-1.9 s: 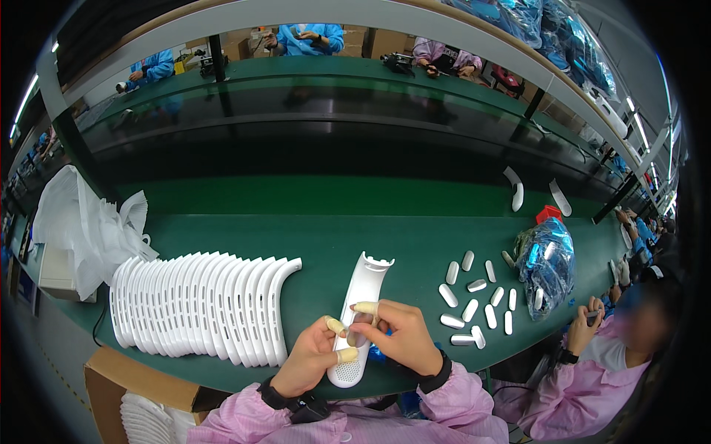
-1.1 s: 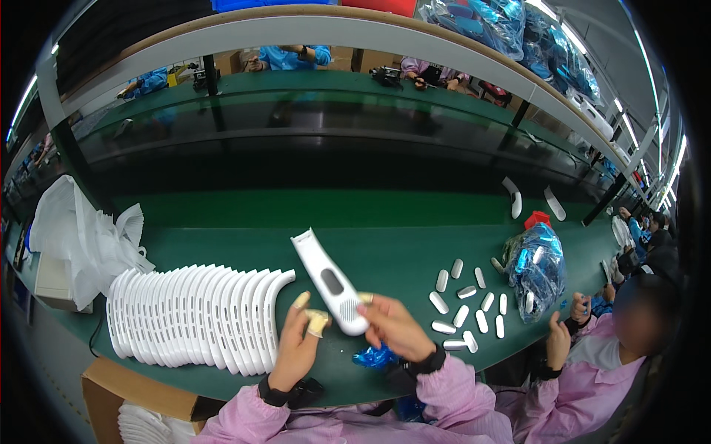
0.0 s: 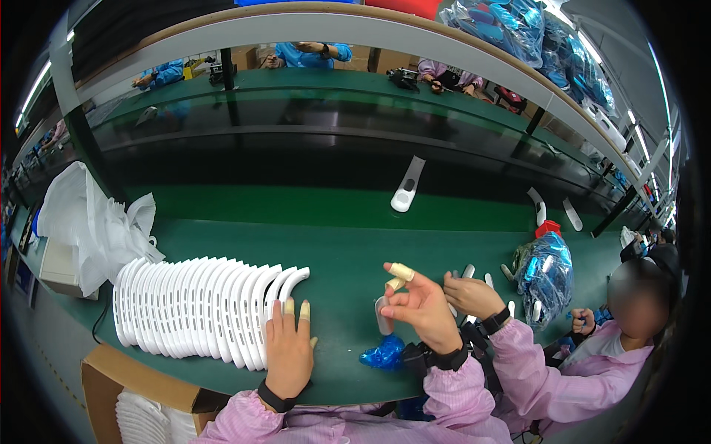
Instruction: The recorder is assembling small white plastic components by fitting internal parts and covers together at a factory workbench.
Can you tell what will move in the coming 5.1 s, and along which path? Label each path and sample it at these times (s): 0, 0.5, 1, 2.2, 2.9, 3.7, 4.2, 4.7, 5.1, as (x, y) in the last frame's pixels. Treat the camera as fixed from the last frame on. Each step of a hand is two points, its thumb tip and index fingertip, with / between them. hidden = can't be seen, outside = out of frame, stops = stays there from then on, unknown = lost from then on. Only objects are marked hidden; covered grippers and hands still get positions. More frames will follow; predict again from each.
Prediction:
white curved plastic shell: (286, 297) (331, 323) (338, 317) (346, 328) (345, 325) (326, 300) (381, 177) stops
grey oval insert: (383, 316) (358, 332) (352, 334) (366, 324) (347, 335) hidden hidden hidden hidden
grey oval insert: hidden hidden hidden (421, 329) (421, 329) (421, 329) (421, 329) (399, 320) (364, 339)
left hand: (312, 342)/(306, 308) (320, 341)/(331, 322) (334, 343)/(340, 327) (331, 337)/(335, 334) (344, 360)/(336, 320) (327, 327)/(311, 290) (290, 333)/(271, 306) (370, 363)/(363, 330) (364, 360)/(359, 329)
right hand: (385, 312)/(386, 266) (365, 341)/(364, 312) (359, 346)/(354, 334) (366, 335)/(365, 306) (346, 348)/(347, 316) (345, 347)/(335, 325) (404, 297)/(414, 284) (395, 326)/(401, 320) (356, 352)/(366, 350)

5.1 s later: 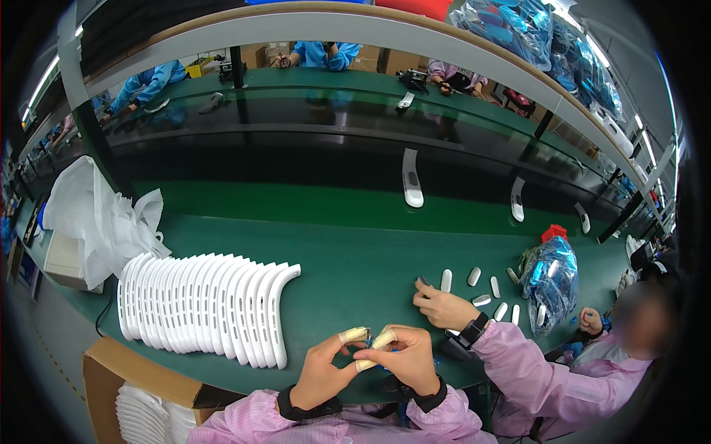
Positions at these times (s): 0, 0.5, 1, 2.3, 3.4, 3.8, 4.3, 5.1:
white curved plastic shell: (277, 311) (277, 311) (277, 311) (277, 311) (282, 307) (329, 328) (335, 332) (364, 248)
grey oval insert: (369, 339) (350, 340) (344, 345) (379, 330) (382, 322) (338, 339) (335, 341) (365, 248)
left hand: (368, 360)/(364, 329) (344, 346)/(350, 337) (347, 357)/(351, 348) (364, 350)/(366, 344) (304, 339)/(304, 305) (318, 349)/(307, 297) (343, 357)/(320, 299) (278, 331)/(258, 304)
right hand: (360, 352)/(370, 350) (384, 349)/(399, 349) (387, 360)/(392, 339) (395, 319)/(382, 328) (403, 309)/(398, 307) (350, 329)/(345, 318) (347, 329)/(371, 297) (379, 266)/(376, 259)

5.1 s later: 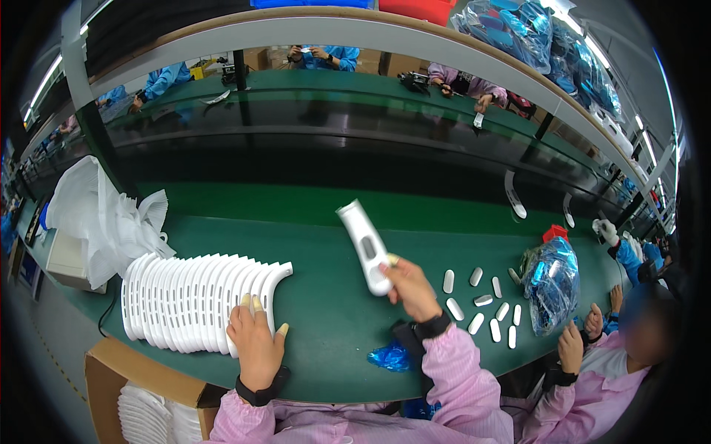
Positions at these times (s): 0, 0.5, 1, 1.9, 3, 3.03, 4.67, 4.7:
white curved plastic shell: (367, 248) (495, 230) stops
white curved plastic shell: (268, 297) (304, 307) (345, 325) (348, 326) (348, 336) (345, 332) (423, 179) (423, 179)
grey oval insert: (368, 248) (401, 202) (401, 202) (401, 202) (401, 202) (401, 202) hidden hidden
grey oval insert: hidden hidden (369, 329) (356, 337) (353, 346) (349, 341) hidden hidden
left hand: (282, 331)/(262, 305) (299, 334)/(289, 319) (347, 351)/(334, 300) (347, 364)/(345, 308) (351, 365)/(343, 317) (347, 358)/(337, 311) (258, 317)/(255, 307) (258, 316)/(254, 307)
right hand: (381, 266)/(378, 260) (416, 287)/(418, 276) (380, 333)/(373, 305) (350, 352)/(348, 324) (355, 345)/(361, 318) (351, 347)/(359, 314) (431, 422)/(440, 400) (419, 417)/(430, 390)

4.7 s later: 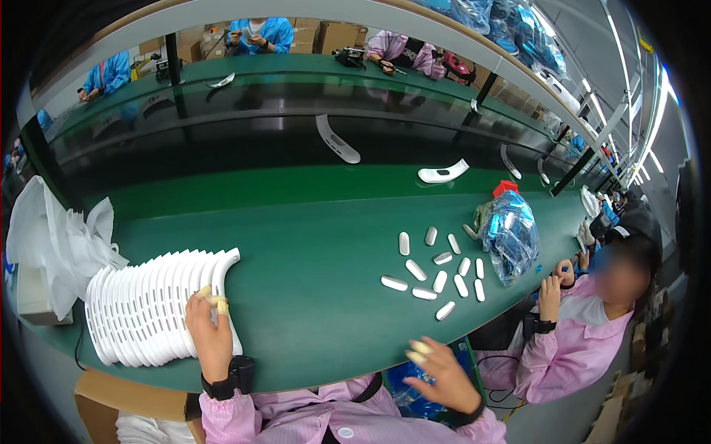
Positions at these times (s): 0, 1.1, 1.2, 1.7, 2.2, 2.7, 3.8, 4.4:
left hand: (221, 309)/(216, 300) (231, 309)/(223, 297) (232, 308)/(224, 296) (230, 310)/(222, 299) (392, 363)/(400, 319) (418, 363)/(424, 322) (237, 322)/(215, 294) (242, 318)/(231, 301)
right hand: (407, 383)/(411, 355) (338, 395)/(335, 354) (313, 372)/(306, 331) (334, 302)/(364, 270) (429, 374)/(436, 355) (462, 314)/(474, 294) (420, 232)/(416, 234) (417, 329)/(432, 300)

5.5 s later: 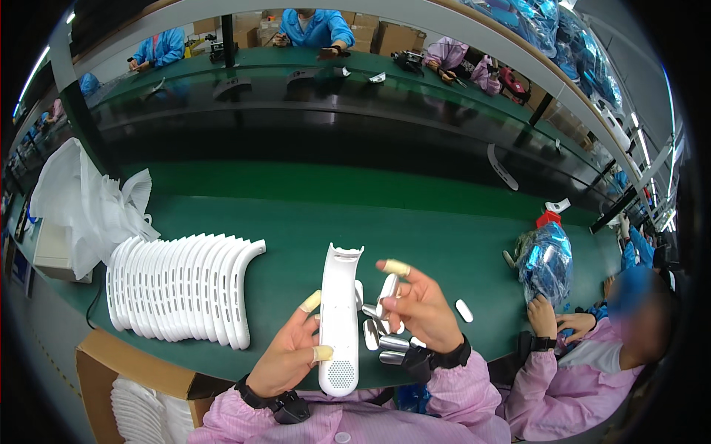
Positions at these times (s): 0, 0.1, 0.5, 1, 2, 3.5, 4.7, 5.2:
white curved plastic shell: (340, 320) (343, 321) (336, 321) (335, 317) (338, 321) (374, 187) (452, 169) (452, 169)
white curved plastic shell: (237, 291) (237, 291) (237, 291) (237, 291) (237, 291) (237, 291) (325, 320) (325, 316)
grey oval insert: (388, 293) (377, 309) (361, 323) (364, 323) (358, 333) (375, 185) hidden hidden
left hand: (334, 354)/(328, 296) (335, 356)/(330, 297) (336, 355)/(330, 299) (339, 346)/(347, 338) (324, 328)/(332, 323) (262, 308)/(227, 278) (329, 345)/(334, 335) (327, 348)/(334, 330)
right hand: (387, 299)/(378, 269) (378, 314)/(366, 283) (360, 329)/(350, 299) (361, 327)/(364, 295) (354, 341)/(347, 309) (384, 227)/(392, 209) (354, 314)/(356, 299) (354, 318)/(358, 303)

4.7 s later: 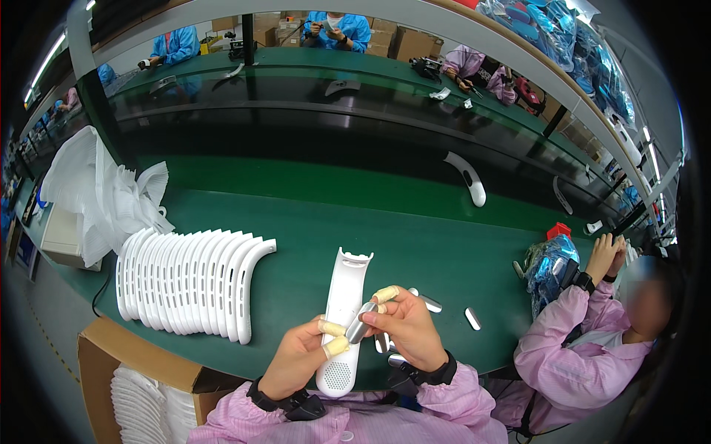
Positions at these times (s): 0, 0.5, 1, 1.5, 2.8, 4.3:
grey oval insert: (361, 322) (361, 326) (366, 324) (370, 321) (367, 328) (354, 338)
left hand: (342, 345)/(348, 335) (340, 349)/(347, 330) (344, 345)/(349, 339) (344, 345)/(347, 335) (334, 332)/(340, 329) (348, 354)/(340, 332)
right hand: (369, 316)/(372, 301) (369, 319)/(374, 305) (373, 321)/(381, 307) (378, 318)/(382, 306) (374, 324)/(378, 309) (357, 338)/(358, 311)

